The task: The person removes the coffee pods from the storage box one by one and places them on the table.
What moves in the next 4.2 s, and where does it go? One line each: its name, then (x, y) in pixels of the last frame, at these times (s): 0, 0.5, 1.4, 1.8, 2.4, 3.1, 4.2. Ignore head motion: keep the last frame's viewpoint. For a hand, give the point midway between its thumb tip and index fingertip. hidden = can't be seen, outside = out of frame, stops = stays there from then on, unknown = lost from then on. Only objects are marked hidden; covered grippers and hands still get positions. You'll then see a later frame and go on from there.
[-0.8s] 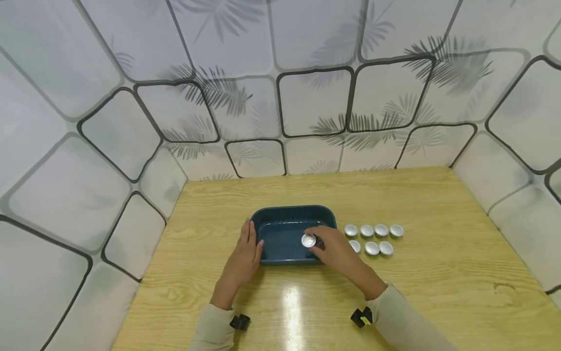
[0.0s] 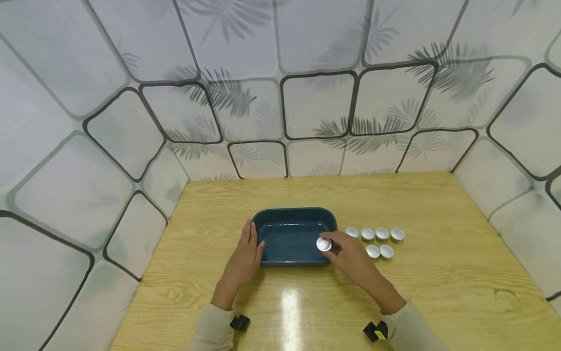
silver coffee pod: (324, 244) (339, 244) (376, 242) (390, 241) (407, 244) (405, 247) (403, 251)
right hand: (321, 245) (336, 244) (373, 243) (388, 241) (405, 243) (403, 248) (409, 251)

